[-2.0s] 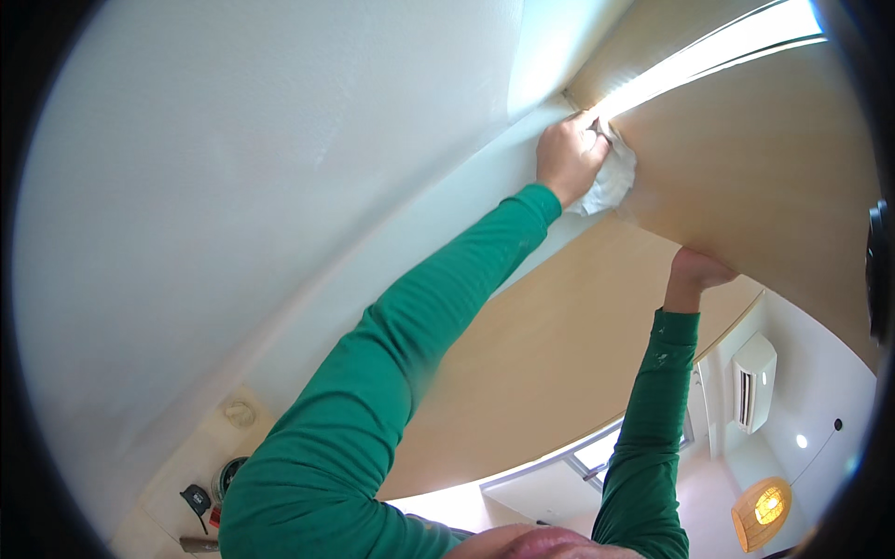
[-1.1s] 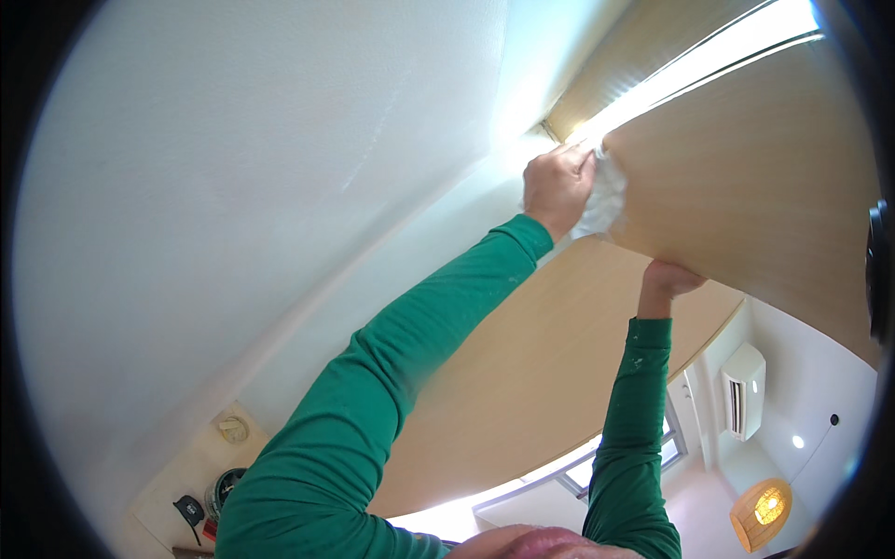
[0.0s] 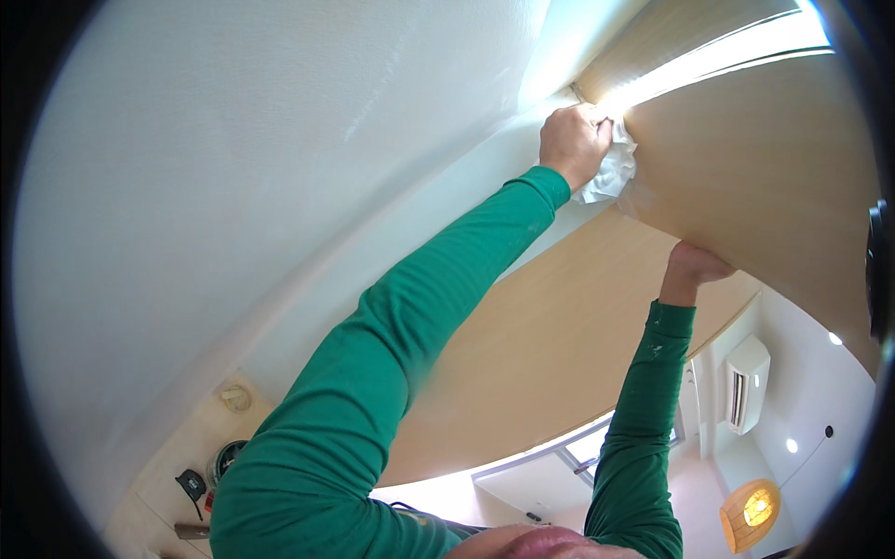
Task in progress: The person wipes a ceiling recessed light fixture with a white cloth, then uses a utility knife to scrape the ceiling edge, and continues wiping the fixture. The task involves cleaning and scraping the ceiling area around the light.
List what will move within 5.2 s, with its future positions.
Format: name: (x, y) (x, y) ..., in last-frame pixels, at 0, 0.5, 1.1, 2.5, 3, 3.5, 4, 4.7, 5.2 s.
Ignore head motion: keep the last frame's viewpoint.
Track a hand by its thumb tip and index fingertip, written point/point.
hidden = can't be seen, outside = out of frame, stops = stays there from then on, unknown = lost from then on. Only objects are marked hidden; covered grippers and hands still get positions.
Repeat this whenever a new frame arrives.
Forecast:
crumpled white cloth: (613, 165) (602, 159) (597, 181) (599, 168) (596, 167) (599, 157) (603, 152) (592, 164) (592, 156)
left hand: (605, 123)/(602, 124) (598, 124)/(597, 119) (600, 142)/(605, 120) (600, 129)/(606, 122) (594, 121)/(598, 118) (599, 117)/(596, 114) (608, 116)/(604, 117) (595, 116)/(596, 121) (602, 118)/(603, 118)

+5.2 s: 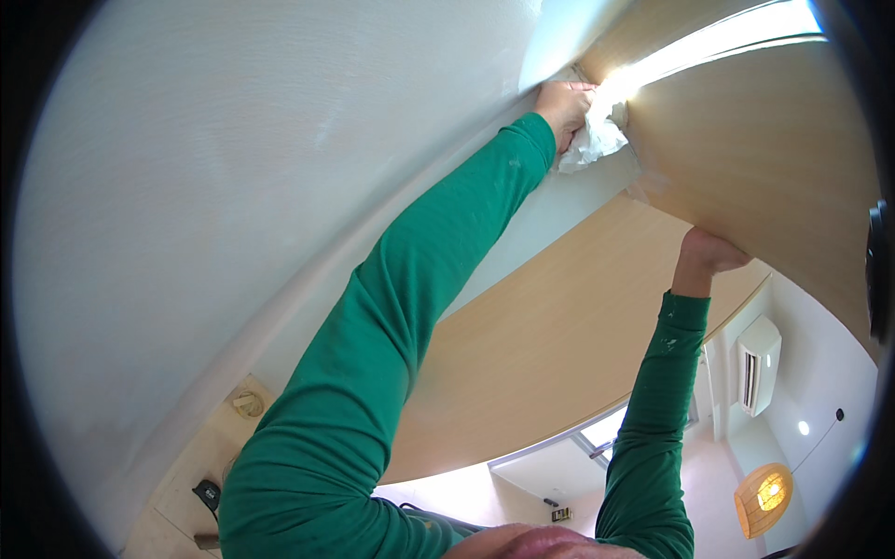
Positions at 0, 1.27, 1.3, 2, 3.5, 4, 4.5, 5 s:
crumpled white cloth: (596, 134) (604, 138) (603, 136) (602, 144) (602, 141) (601, 143) (607, 147) (612, 143)

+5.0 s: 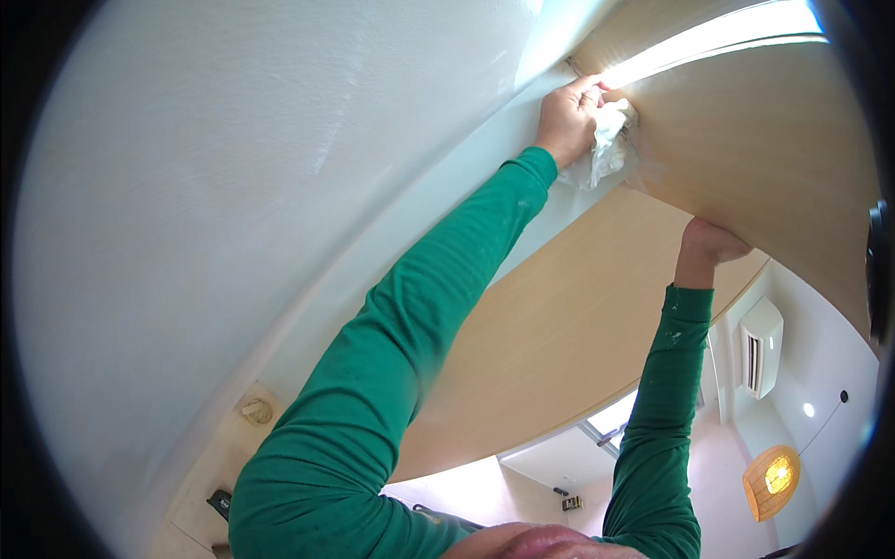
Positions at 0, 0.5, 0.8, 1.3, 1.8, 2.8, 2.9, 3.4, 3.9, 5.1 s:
crumpled white cloth: (608, 140) (599, 132) (605, 137) (599, 136) (597, 115) (599, 138) (591, 137) stops
left hand: (598, 91)/(605, 89) (604, 97)/(611, 92) (598, 99)/(600, 91) (596, 99)/(603, 93) (579, 82)/(597, 86) (599, 92)/(598, 88) stops

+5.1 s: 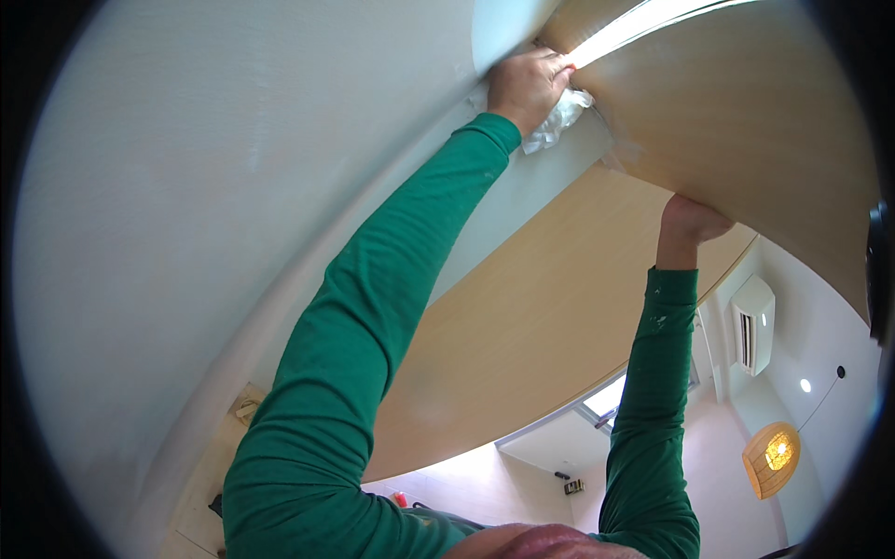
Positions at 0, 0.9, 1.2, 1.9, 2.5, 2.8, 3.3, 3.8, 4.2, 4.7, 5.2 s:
crumpled white cloth: (559, 120) (561, 122) (566, 113) (563, 114) (563, 120) (578, 138) (577, 120) (576, 123) (569, 125) (573, 124) (564, 110)
left hand: (570, 70)/(570, 62) (567, 78)/(564, 70) (563, 70)/(570, 67) (573, 79)/(580, 71) (564, 81)/(567, 68) (562, 89)/(572, 70) (571, 77)/(568, 69) (573, 79)/(569, 72) (570, 74)/(570, 66) stops

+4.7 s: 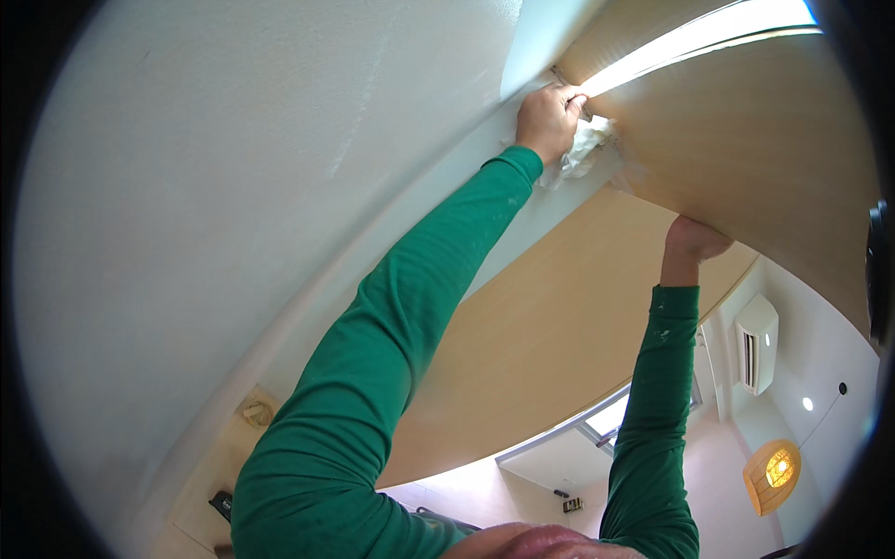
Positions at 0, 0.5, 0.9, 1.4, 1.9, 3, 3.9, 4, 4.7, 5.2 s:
crumpled white cloth: (585, 145) (575, 132) (582, 131) (581, 128) (584, 149) (586, 162) (587, 159) (590, 151) (589, 129) (587, 140)

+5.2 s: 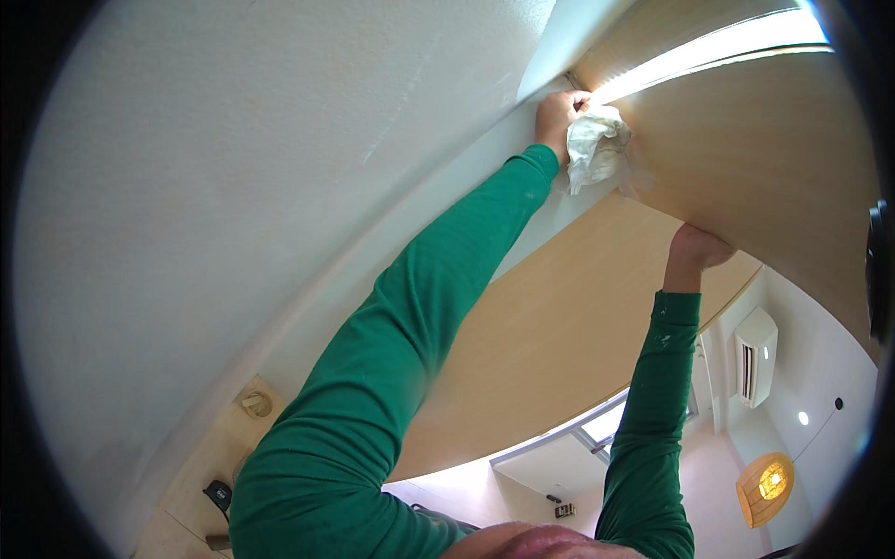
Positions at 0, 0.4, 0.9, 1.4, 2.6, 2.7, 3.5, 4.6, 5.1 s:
crumpled white cloth: (596, 145) (600, 137) (590, 144) (585, 127) (595, 140) (595, 140) (595, 143) (434, 465) outside
left hand: (593, 107)/(590, 104) (592, 99)/(582, 94) (596, 112)/(593, 104) (579, 89)/(585, 93) (591, 101)/(587, 101) (590, 102)/(585, 101) (586, 95)/(583, 99) (435, 432)/(438, 427) outside/(219, 556)

